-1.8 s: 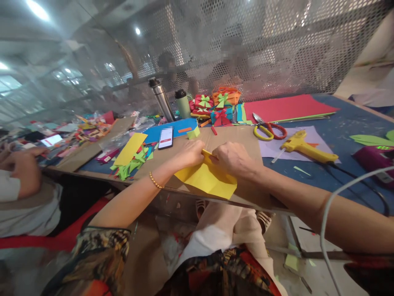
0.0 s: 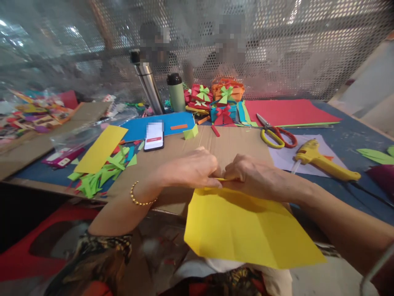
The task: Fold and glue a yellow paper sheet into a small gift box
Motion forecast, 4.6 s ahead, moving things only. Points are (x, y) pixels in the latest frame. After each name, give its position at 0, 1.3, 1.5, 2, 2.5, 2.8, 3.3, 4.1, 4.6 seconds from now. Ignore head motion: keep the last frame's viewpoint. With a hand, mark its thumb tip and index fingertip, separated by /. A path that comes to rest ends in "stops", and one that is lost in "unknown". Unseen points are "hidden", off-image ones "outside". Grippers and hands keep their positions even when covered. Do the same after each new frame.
creased yellow paper sheet: (243, 228) (219, 203) (222, 201) (219, 207) (219, 196) (220, 200) (228, 208) (224, 220) (225, 217)
left hand: (218, 185)/(205, 186) (205, 170)/(197, 173) (206, 166)/(200, 172) (215, 173)/(208, 177) (209, 166)/(201, 172) (211, 168)/(202, 175) (219, 173)/(208, 178) (217, 180)/(205, 184) (216, 180)/(204, 182)
right hand: (220, 179)/(234, 190) (232, 173)/(234, 180) (234, 170)/(237, 178) (230, 173)/(237, 181) (224, 160)/(234, 168) (229, 168)/(234, 173) (225, 170)/(229, 176) (231, 178)/(239, 189) (229, 178)/(239, 189)

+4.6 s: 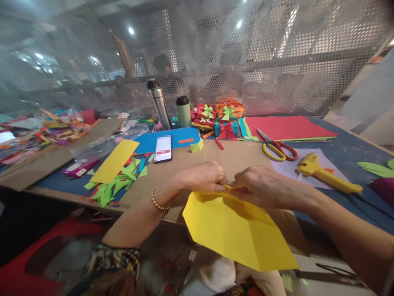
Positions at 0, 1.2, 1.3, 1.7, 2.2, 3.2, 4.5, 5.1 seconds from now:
creased yellow paper sheet: (233, 229) (232, 229) (231, 229) (231, 226) (228, 225) (228, 227) (235, 239) (233, 219)
left hand: (223, 190)/(211, 192) (222, 191)/(210, 192) (222, 191)/(210, 192) (223, 190)/(210, 191) (221, 190)/(209, 191) (222, 190)/(211, 193) (230, 195)/(214, 198) (224, 183)/(212, 188)
right hand: (235, 189)/(246, 199) (235, 187)/(242, 200) (236, 188)/(241, 200) (234, 188)/(243, 200) (234, 188)/(241, 199) (235, 190)/(243, 200) (232, 193)/(246, 205) (242, 187)/(254, 197)

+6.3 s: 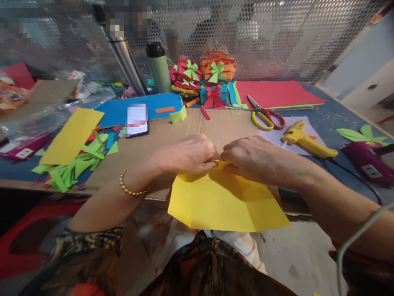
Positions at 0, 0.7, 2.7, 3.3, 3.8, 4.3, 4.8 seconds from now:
creased yellow paper sheet: (222, 201) (221, 199) (226, 199) (226, 198) (225, 199) (233, 196) (224, 207)
left hand: (213, 164)/(204, 168) (202, 164)/(202, 168) (205, 163)/(202, 171) (205, 162)/(203, 170) (211, 160)/(205, 168) (214, 156)/(205, 160) (197, 165)/(194, 171)
right hand: (230, 162)/(229, 167) (234, 162)/(226, 167) (226, 161)/(236, 165) (226, 160)/(234, 166) (221, 157)/(230, 167) (221, 155)/(232, 164) (219, 168)/(226, 175)

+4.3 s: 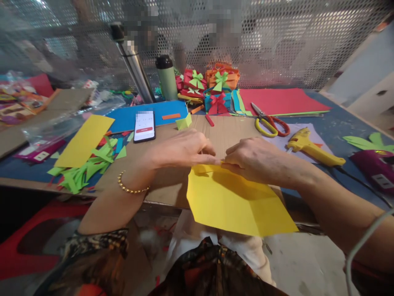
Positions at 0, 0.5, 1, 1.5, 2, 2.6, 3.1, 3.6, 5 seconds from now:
creased yellow paper sheet: (237, 202) (228, 213) (228, 210) (224, 210) (222, 207) (229, 212) (226, 205) (227, 208) (214, 192)
left hand: (219, 161)/(210, 165) (202, 170)/(198, 176) (200, 168)/(199, 175) (193, 168)/(191, 176) (193, 166)/(191, 175) (208, 172)/(203, 176) (207, 169)/(203, 174) (213, 170)/(210, 173) (205, 162)/(205, 168)
right hand: (225, 161)/(236, 169) (223, 174)/(230, 181) (234, 170)/(232, 176) (232, 170)/(233, 177) (233, 169)/(233, 176) (234, 170)/(234, 178) (231, 171)/(236, 172) (231, 166)/(231, 172) (222, 150)/(233, 160)

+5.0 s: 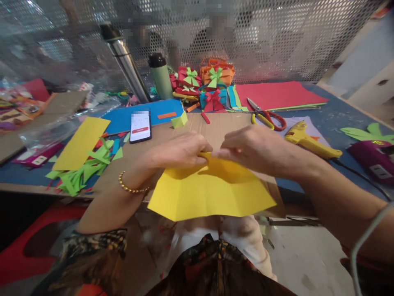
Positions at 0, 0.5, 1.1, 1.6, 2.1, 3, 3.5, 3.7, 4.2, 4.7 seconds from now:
creased yellow paper sheet: (211, 189) (209, 137) (210, 147) (218, 153) (217, 152) (219, 155) (222, 149) (219, 163) (218, 157) (221, 165)
left hand: (201, 160)/(202, 166) (194, 137)/(198, 135) (195, 145)/(195, 146) (197, 145)/(193, 148) (197, 145)/(193, 148) (197, 144)/(192, 147) (200, 148)/(198, 151) (198, 149)/(203, 148) (197, 144)/(202, 124) (196, 146)/(208, 131)
right hand: (217, 147)/(229, 157) (225, 119)/(225, 133) (215, 134)/(215, 139) (214, 135)/(214, 135) (215, 134)/(215, 136) (224, 119)/(219, 113) unknown

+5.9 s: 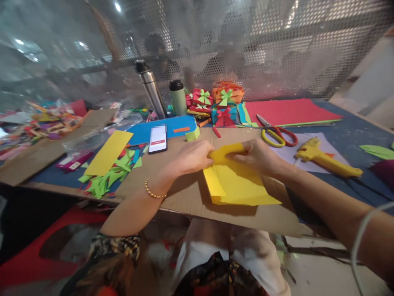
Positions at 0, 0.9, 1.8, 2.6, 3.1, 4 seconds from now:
creased yellow paper sheet: (236, 179) (235, 159) (222, 156) (224, 159) (227, 159) (229, 162)
left hand: (209, 163)/(208, 165) (205, 153)/(204, 157) (210, 155)/(213, 139) (198, 175)/(209, 157) (190, 164)/(209, 164) (206, 173)/(219, 142)
right hand: (226, 157)/(229, 162) (242, 129)/(239, 130) (231, 172)/(237, 181) (241, 180)/(235, 186) (241, 180)/(230, 182) (237, 180)/(232, 184)

